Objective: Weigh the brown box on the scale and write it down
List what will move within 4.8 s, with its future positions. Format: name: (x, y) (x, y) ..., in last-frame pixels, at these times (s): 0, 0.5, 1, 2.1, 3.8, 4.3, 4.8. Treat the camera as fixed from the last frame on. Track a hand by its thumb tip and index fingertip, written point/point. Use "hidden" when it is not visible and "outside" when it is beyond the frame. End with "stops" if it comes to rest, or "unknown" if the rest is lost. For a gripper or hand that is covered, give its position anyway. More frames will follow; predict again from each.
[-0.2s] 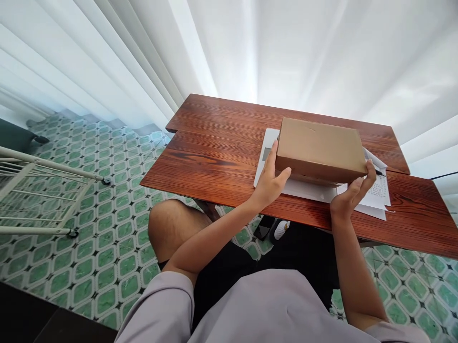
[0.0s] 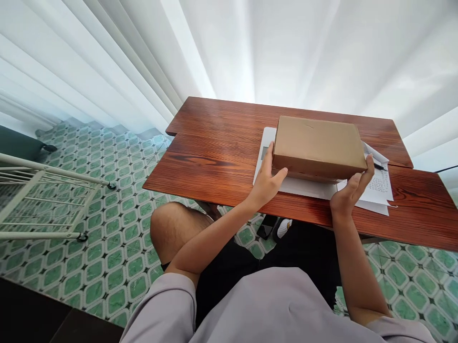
brown cardboard box: (318, 151) (318, 150) (317, 149) (316, 149) (311, 142) (286, 128) (244, 122)
left hand: (283, 168)/(274, 140) (282, 168)/(278, 140) (281, 167)/(277, 139) (283, 170)/(275, 139) (273, 175)/(266, 133) unknown
right hand: (361, 176)/(370, 155) (361, 176)/(366, 154) (362, 176)/(368, 154) (361, 176)/(366, 154) (366, 157)/(347, 156) (341, 142)/(322, 153) (286, 133)/(280, 149)

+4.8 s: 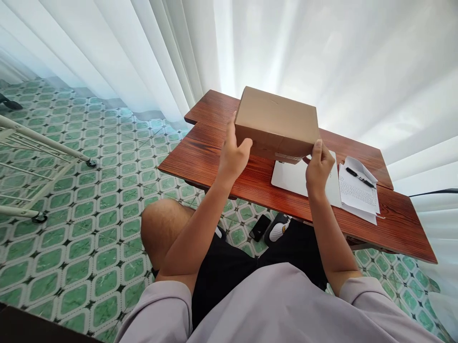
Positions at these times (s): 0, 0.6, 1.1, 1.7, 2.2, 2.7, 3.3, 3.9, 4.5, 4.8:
brown cardboard box: (277, 125) (251, 130) (247, 138) (243, 138) stops
black pen: (359, 177) (359, 177) (359, 177) (359, 177) (359, 177) (359, 177) (355, 177) (384, 179) (382, 202) (379, 200)
left hand: (248, 140)/(239, 111) (219, 125)/(213, 119) (217, 133)/(212, 129) (217, 137)/(205, 117) (303, 192)/(319, 193) (346, 228)/(354, 227) (359, 230)/(370, 223) (356, 230)/(364, 222) stops
right hand: (321, 141)/(307, 154) (287, 140)/(282, 134) unknown

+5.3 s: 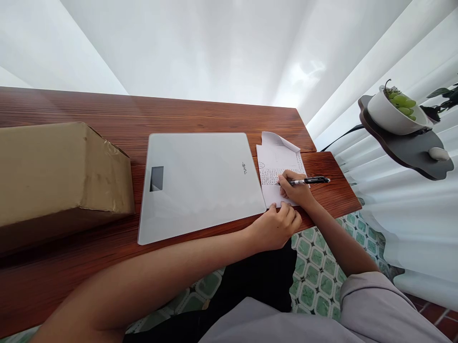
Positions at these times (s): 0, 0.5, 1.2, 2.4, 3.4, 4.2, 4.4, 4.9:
black pen: (306, 181) (305, 180) (305, 179) (292, 175) stops
left hand: (291, 227)/(294, 214) (290, 227)/(292, 214) (290, 229)/(290, 216) (292, 227)/(291, 216) (208, 215)/(222, 194) unknown
right hand: (278, 175)/(283, 186) (277, 175)/(282, 185) (278, 176)/(283, 186) (302, 168)/(296, 161) (305, 161)/(301, 160) (243, 152)/(243, 141) (138, 170)/(153, 136) (52, 196)/(91, 164)

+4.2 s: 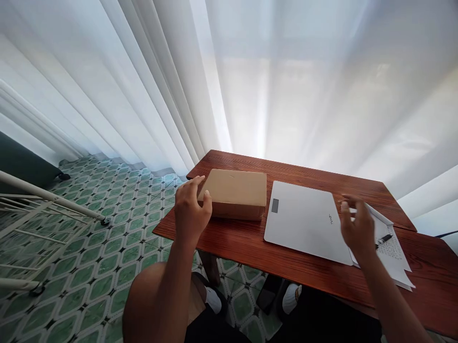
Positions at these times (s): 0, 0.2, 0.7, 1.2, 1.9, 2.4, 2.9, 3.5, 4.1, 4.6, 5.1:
brown cardboard box: (235, 193) (235, 193) (235, 194) (234, 194) (238, 189) (265, 187) (297, 191) (328, 199) (326, 204) stops
left hand: (206, 191)/(205, 177) (200, 191)/(196, 178) (206, 193)/(203, 185) (205, 194)/(203, 186) (207, 190)/(204, 180) (229, 188)/(227, 177) (255, 193)/(258, 181) (280, 206)/(289, 191) (282, 208)/(289, 194) (283, 209)/(288, 193) (272, 200)/(277, 190)
right hand: (344, 203)/(341, 197) (291, 197)/(293, 183) (261, 197)/(261, 188) (259, 198)/(257, 187) (254, 207)/(263, 186) (285, 210)/(294, 186) (317, 215)/(324, 194) (346, 224)/(351, 203) (347, 225)/(349, 205) (346, 224)/(348, 206) (384, 216)/(371, 201)

